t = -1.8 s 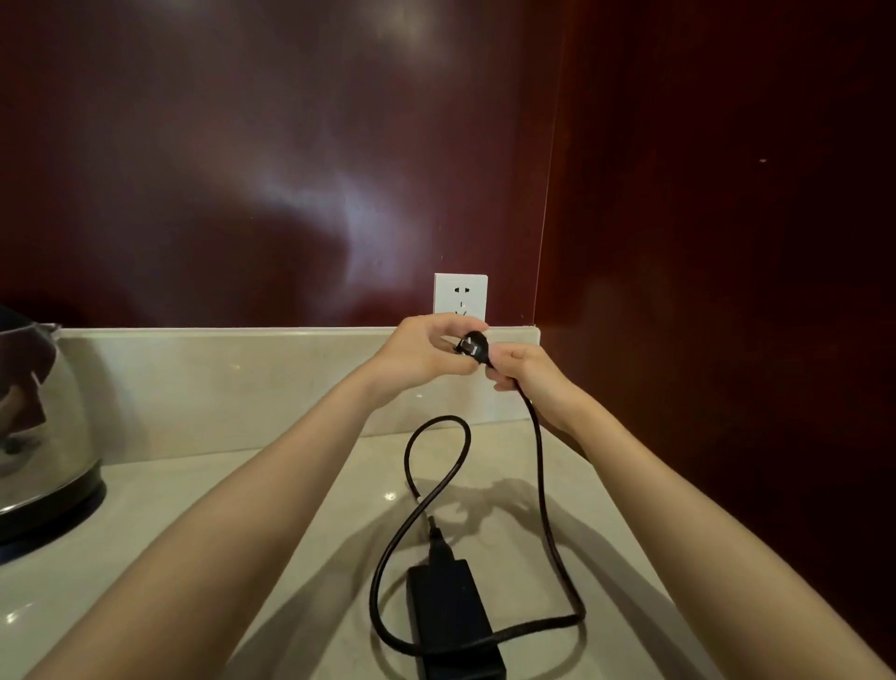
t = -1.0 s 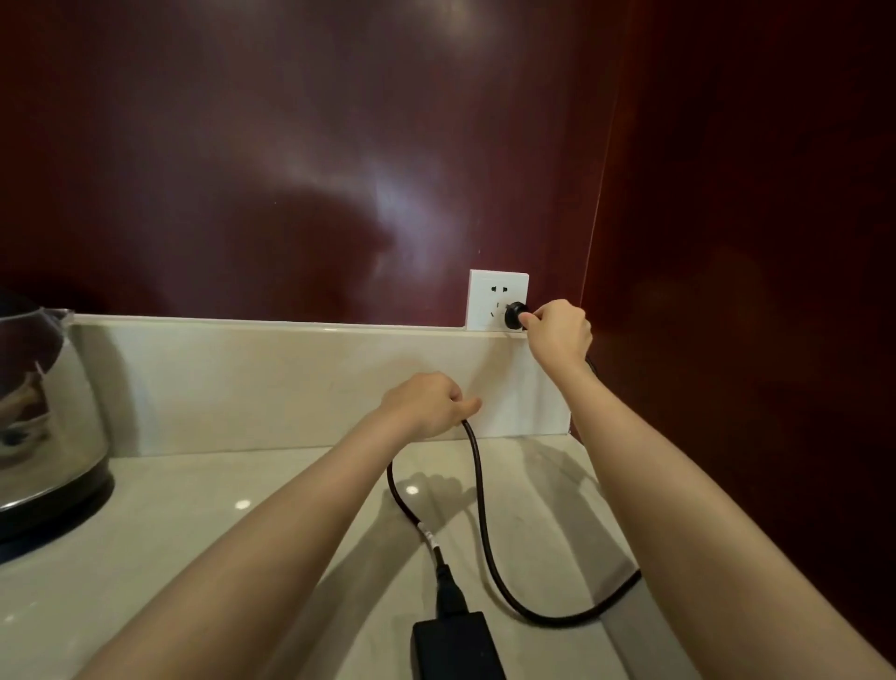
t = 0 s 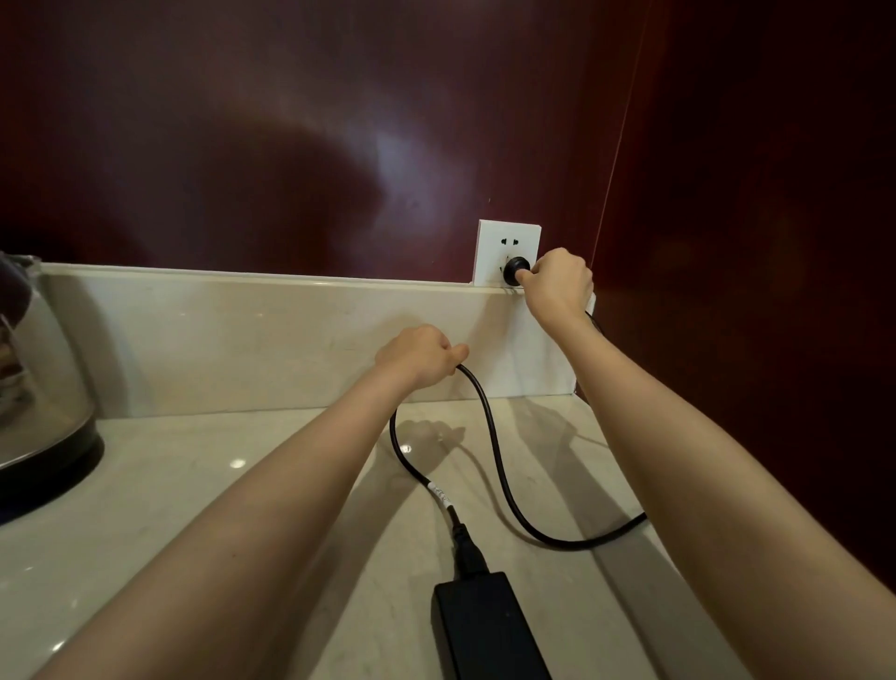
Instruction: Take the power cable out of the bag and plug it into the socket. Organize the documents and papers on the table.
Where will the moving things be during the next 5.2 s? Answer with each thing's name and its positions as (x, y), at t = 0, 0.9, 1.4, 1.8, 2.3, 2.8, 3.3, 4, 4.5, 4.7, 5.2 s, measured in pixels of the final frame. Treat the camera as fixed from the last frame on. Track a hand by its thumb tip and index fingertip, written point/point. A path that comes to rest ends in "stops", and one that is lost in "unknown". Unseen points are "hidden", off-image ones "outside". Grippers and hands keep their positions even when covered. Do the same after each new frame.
left hand: (462, 342)/(446, 373) (457, 339)/(448, 373) (457, 358)/(444, 346) (540, 430)/(545, 358) outside unknown
right hand: (528, 268)/(536, 278) (527, 258)/(527, 262) (509, 285)/(524, 245) (592, 384)/(621, 316) outside unknown

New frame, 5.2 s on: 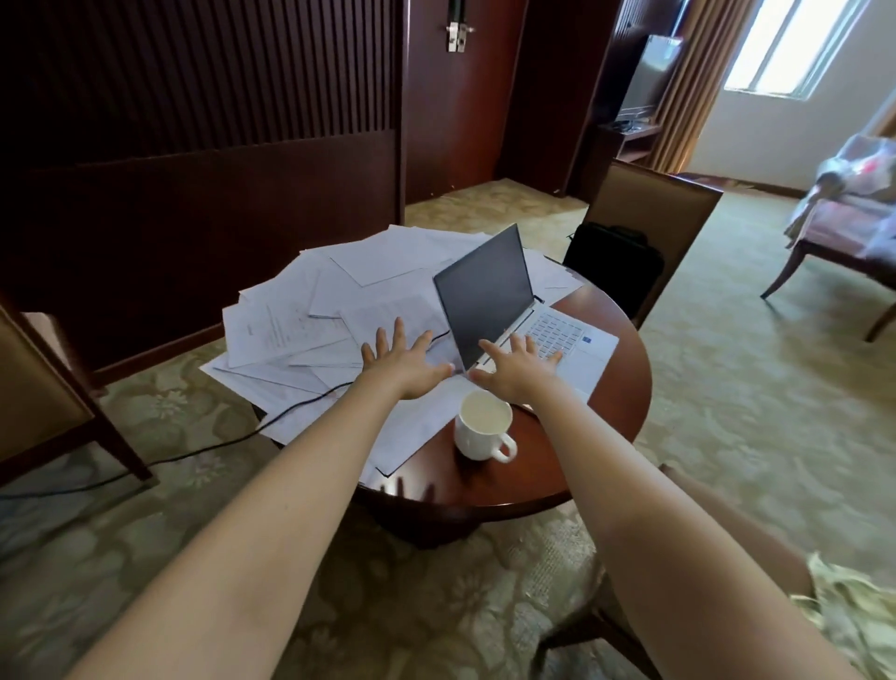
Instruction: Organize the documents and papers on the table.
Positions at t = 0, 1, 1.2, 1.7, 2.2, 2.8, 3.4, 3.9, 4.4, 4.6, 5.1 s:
left hand: (451, 362)/(427, 326) (530, 269)/(508, 243) (534, 263)/(511, 240) (538, 243)/(513, 225) (511, 225)/(484, 208) (481, 213)/(450, 203) (462, 216)/(428, 213) (442, 226)/(410, 230) (481, 226)/(455, 230) (500, 212)/(474, 214) (462, 182)/(437, 178)
right hand: (469, 368)/(481, 336) (532, 284)/(536, 263) (537, 278)/(539, 258) (544, 255)/(538, 240) (521, 228)/(512, 211) (490, 216)/(472, 204) (469, 215)/(444, 204) (443, 231)/(412, 223) (471, 225)/(440, 219) (490, 216)/(460, 210) (459, 211)/(433, 203)

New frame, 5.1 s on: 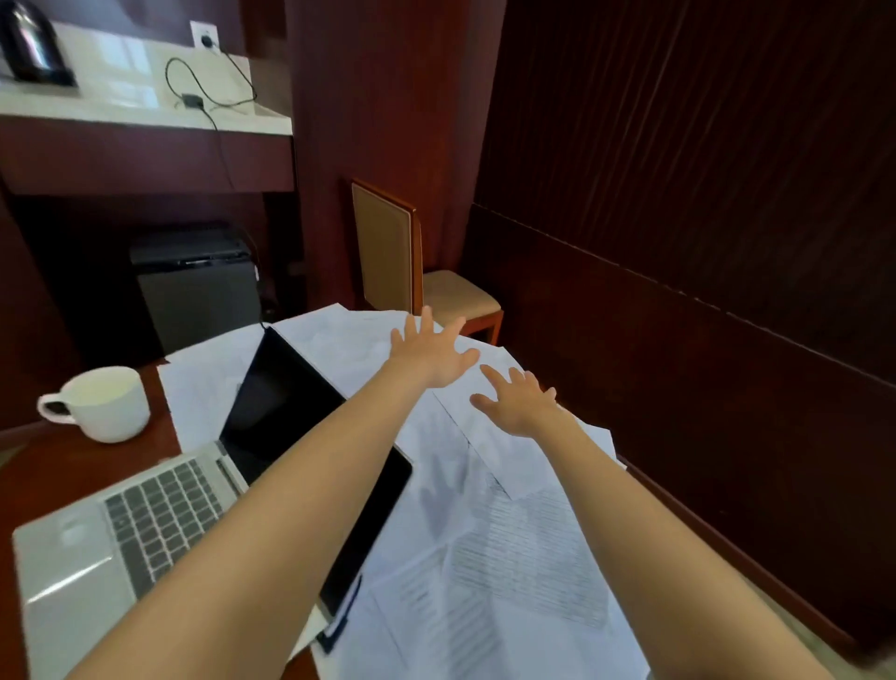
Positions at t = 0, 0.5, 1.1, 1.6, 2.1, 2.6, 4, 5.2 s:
stack of white papers: (511, 442) (511, 442) (511, 442) (527, 442) (530, 446) (547, 519) (567, 459) (546, 490)
left hand: (476, 347)/(459, 312) (513, 442)/(498, 405) (484, 507)/(460, 475) (474, 511)/(453, 486) (487, 515)/(475, 512) (485, 505)/(487, 509) (504, 497)/(496, 469) (500, 508)/(495, 522)
right hand: (472, 393)/(484, 362) (502, 453)/(509, 423) (484, 493)/(490, 453) (495, 490)/(505, 452) (538, 482)/(526, 472) (499, 575)/(483, 551) (621, 478)/(623, 465) (601, 477)/(593, 473)

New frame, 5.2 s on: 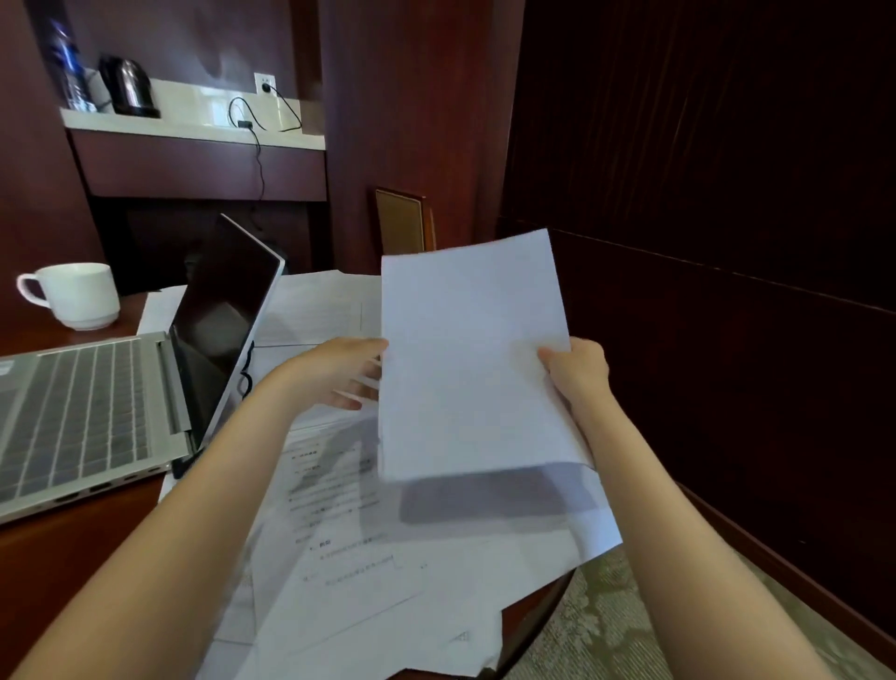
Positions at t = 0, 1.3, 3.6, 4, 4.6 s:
stack of white papers: (473, 358) (497, 377) (405, 405) (424, 422) (385, 431)
left hand: (400, 347)/(397, 368) (425, 390)/(435, 343) (298, 412)/(288, 424) (331, 409)/(329, 414) (308, 414)/(291, 395)
right hand: (544, 349)/(537, 349) (577, 389)/(574, 385) (501, 402)/(497, 396) (513, 387)/(494, 394) (517, 474)/(561, 427)

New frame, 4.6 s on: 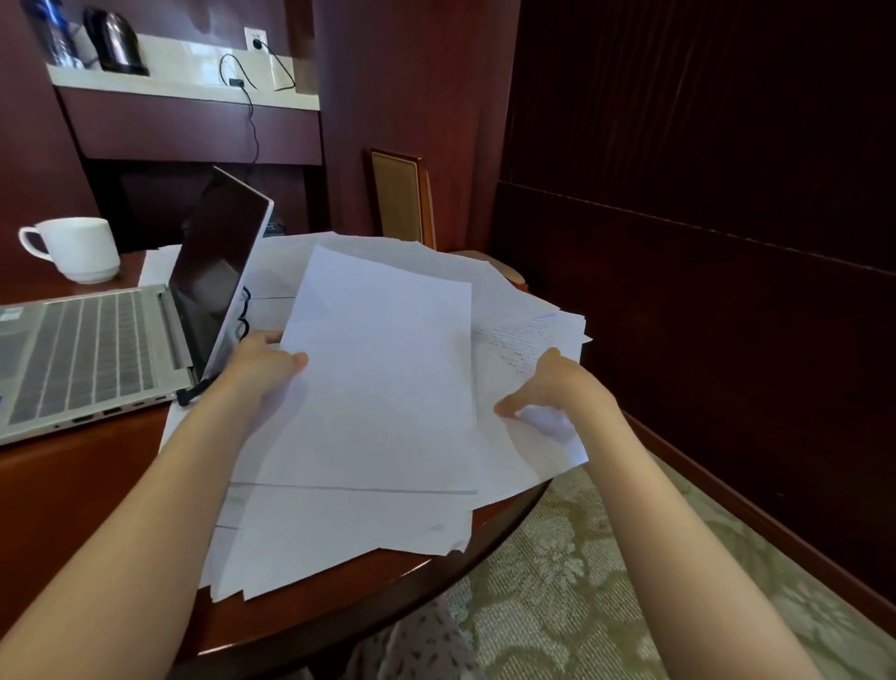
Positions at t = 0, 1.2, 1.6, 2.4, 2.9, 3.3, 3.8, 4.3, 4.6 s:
stack of white papers: (375, 372) (423, 450) (470, 397) (502, 159) (482, 120) (475, 45) (451, 190) (444, 241) (501, 258)
left hand: (302, 353)/(286, 337) (361, 362)/(378, 360) (432, 313)/(436, 295) (436, 159)/(425, 140) (399, 109)/(374, 81) (382, 37)/(362, 1) (381, 162)/(360, 144) (385, 237)/(369, 234) (423, 346)/(412, 314)
right hand: (497, 407)/(541, 368) (512, 393)/(503, 386) (557, 292)/(541, 281) (623, 83)/outside (555, 126)/(562, 107) (561, 60)/(565, 37) (523, 181)/(523, 166) (497, 259)/(493, 247) (545, 280)/(554, 279)

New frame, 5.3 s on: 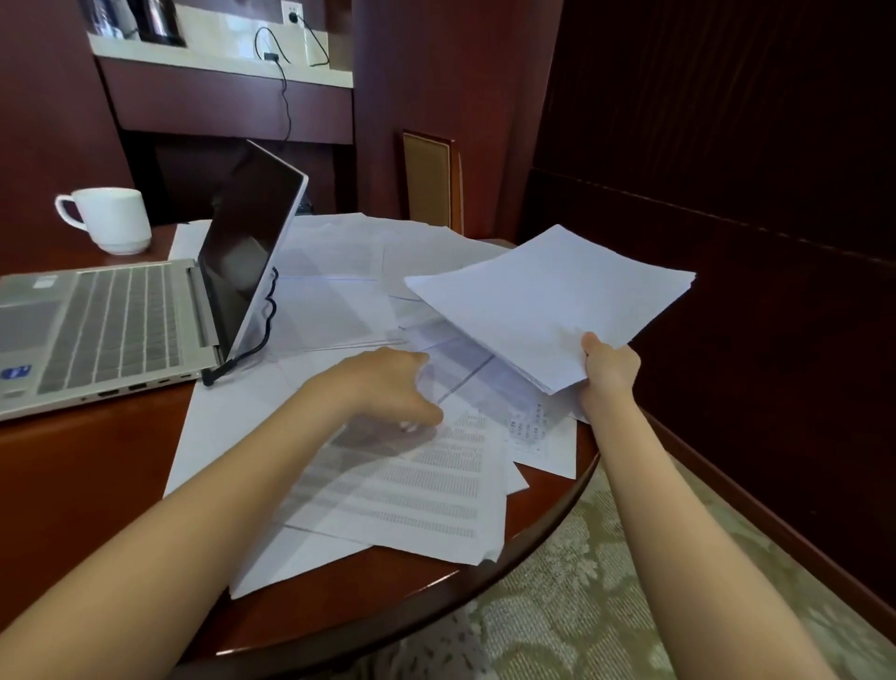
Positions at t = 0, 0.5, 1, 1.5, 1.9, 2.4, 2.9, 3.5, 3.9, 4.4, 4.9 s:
stack of white papers: (549, 301) (499, 345) (485, 361) (463, 390) (463, 390) (463, 390) (463, 390) (478, 384) (477, 380) (451, 404) (451, 404)
single white paper sheet: (329, 315) (333, 308) (340, 305) (329, 303) (328, 309) (339, 308) (428, 330) (479, 367) (477, 369) (452, 392) (452, 392)
left hand: (428, 412)/(426, 368) (350, 349)/(366, 309) (315, 328)/(328, 319) (353, 336)/(348, 323) (254, 312)/(232, 346) (240, 317)/(226, 326) (345, 321)/(331, 324) (409, 356)/(401, 330) (410, 330)/(405, 313) (388, 301)/(380, 298) (383, 284)/(366, 275)
right hand: (582, 339)/(592, 335) (546, 344)/(545, 342) (536, 345)/(538, 342) (411, 294)/(425, 280) (370, 304)/(384, 302) (398, 308)/(408, 303) (489, 351)/(503, 357) (565, 366)/(580, 386) (540, 332)/(549, 341) (431, 291)/(437, 277) (431, 301)/(434, 294)

